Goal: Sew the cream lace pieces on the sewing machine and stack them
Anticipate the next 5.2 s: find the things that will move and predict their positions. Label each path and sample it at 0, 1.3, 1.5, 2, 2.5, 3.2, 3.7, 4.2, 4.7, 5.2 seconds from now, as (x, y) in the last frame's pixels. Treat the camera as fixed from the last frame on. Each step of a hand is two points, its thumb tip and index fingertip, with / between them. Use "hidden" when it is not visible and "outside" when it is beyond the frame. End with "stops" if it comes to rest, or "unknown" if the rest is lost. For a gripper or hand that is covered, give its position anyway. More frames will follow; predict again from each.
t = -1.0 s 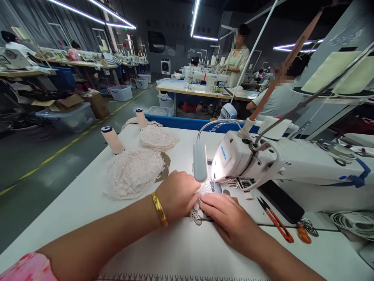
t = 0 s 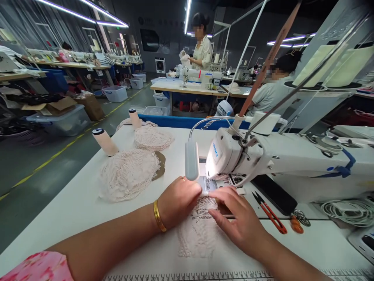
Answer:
cream lace piece: (198, 228) (206, 229) (207, 229) (234, 260) (219, 226) (217, 219) (216, 219) (216, 219) (218, 213) (217, 211)
left hand: (198, 191)/(196, 200) (204, 195)/(210, 201) (205, 196)/(210, 202) (236, 258)/(226, 247) (208, 206)/(205, 208) (209, 202)/(210, 202) (208, 203)/(207, 202) (208, 205)/(209, 200) (208, 205)/(211, 197) (209, 203)/(212, 196)
right hand: (214, 210)/(208, 198) (216, 203)/(210, 200) (216, 202)/(213, 203) (237, 246)/(241, 256) (209, 197)/(219, 201) (219, 199)/(208, 199) (221, 200)/(208, 198) (221, 199)/(208, 197) (221, 196)/(209, 191) (221, 195)/(209, 190)

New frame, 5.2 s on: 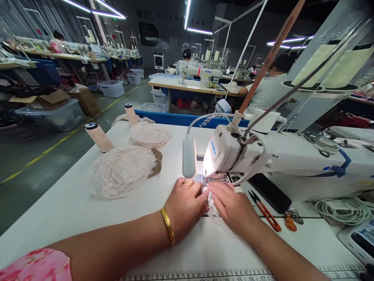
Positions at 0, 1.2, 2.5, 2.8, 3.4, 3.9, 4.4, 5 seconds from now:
cream lace piece: (213, 209) (209, 187) (208, 189) (208, 189) (207, 186) (204, 178) (199, 173) (200, 183)
left hand: (205, 202)/(208, 194) (203, 192)/(205, 196) (201, 194)/(203, 198) (200, 193)/(203, 198) (199, 184)/(202, 186) (211, 170)/(207, 169) (191, 173)/(188, 176) (193, 195)/(191, 204)
right hand: (217, 194)/(206, 189) (213, 196)/(212, 203) (213, 198)/(206, 196) (214, 197)/(206, 192) (214, 194)/(206, 185) (215, 193)/(207, 183) (216, 192)/(209, 182) (216, 195)/(206, 190)

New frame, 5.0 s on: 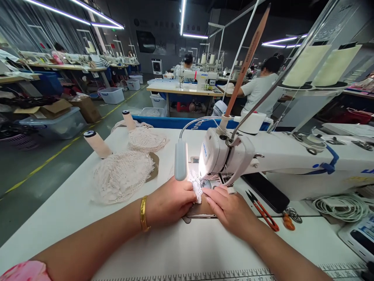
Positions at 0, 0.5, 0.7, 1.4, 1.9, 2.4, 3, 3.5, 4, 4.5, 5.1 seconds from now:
orange thread snips: (262, 212) (262, 212) (262, 212) (256, 210) (252, 210) (206, 206) (230, 210) (252, 214) stops
left hand: (189, 197)/(188, 206) (190, 193)/(192, 200) (192, 196)/(193, 199) (188, 203)/(188, 211) (186, 209)/(188, 217) (190, 208)/(190, 215) (191, 200)/(192, 203) (195, 206)/(197, 204) (197, 206)/(199, 204) (199, 205)/(200, 204) (197, 200)/(198, 207)
right hand: (212, 197)/(202, 192) (212, 200)/(202, 202) (211, 200)/(203, 202) (231, 201)/(229, 204) (255, 213)/(250, 214) (207, 209)/(214, 214) (211, 213)/(206, 204) (211, 212)/(199, 212) (216, 203)/(203, 200) stops

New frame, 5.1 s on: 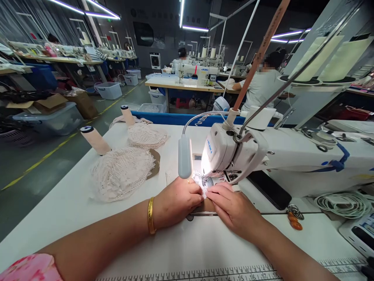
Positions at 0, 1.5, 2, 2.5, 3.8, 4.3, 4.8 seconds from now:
cream lace piece: (200, 184) (183, 168) (160, 151) (143, 139) hidden hidden hidden
cream lace piece: hidden hidden hidden hidden (184, 232) (196, 237) (205, 275)
left hand: (199, 197)/(200, 204) (190, 168)/(186, 171) unknown
right hand: (218, 198)/(206, 196) (212, 195)/(206, 186) (214, 196)/(206, 190) (215, 199)/(206, 192) (208, 240)/(186, 207) (215, 225)/(216, 213) (204, 214)/(207, 214)

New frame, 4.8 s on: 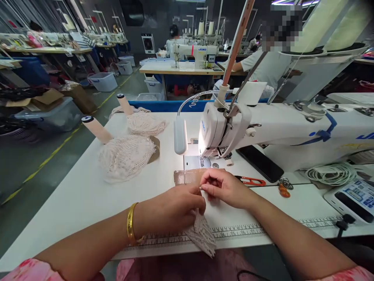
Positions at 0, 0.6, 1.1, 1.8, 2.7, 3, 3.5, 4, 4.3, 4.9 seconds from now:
cream lace piece: (200, 230) (196, 195) (203, 206) (198, 201) (201, 196) (202, 192) (203, 189) (202, 185) (203, 184) (204, 180)
left hand: (192, 214)/(204, 218) (195, 181)/(193, 169) (211, 197)/(204, 191) (200, 183)/(200, 188) (194, 174)/(196, 177) (197, 175)/(202, 178) (198, 175)/(203, 174) (197, 174)/(201, 175) (197, 174)/(200, 175) (198, 200)/(196, 186)
right hand: (199, 186)/(203, 187) (204, 219)/(193, 194) (203, 181)/(207, 183) (203, 184)/(203, 179) (205, 171)/(204, 176) (206, 171)/(202, 171) (211, 169)/(203, 171) (213, 169)/(203, 166) (214, 168)/(203, 166) (207, 189)/(205, 179)

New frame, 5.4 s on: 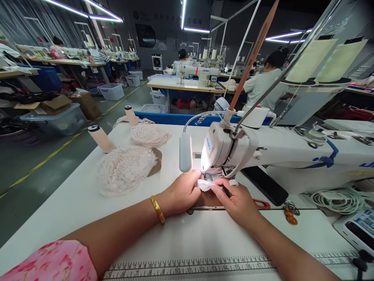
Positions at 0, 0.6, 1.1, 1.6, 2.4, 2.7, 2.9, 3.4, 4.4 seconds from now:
cream lace piece: (204, 184) (202, 186) (205, 189) (207, 185) (207, 180) (205, 183) (206, 182) (202, 177) (202, 172)
left hand: (195, 186)/(199, 188) (208, 191)/(198, 196) (204, 202)/(208, 207) (205, 191)/(205, 198) (205, 192)/(203, 199) (200, 198)/(203, 204) (199, 195)/(201, 201) (196, 196)/(202, 199) (199, 183)/(201, 186)
right hand: (213, 184)/(212, 189) (213, 183)/(212, 192) (211, 201)/(215, 209) (213, 190)/(213, 194) (217, 193)/(208, 199) (218, 198)/(211, 207) (218, 196)/(207, 200) (218, 195)/(205, 194) (215, 189)/(205, 181)

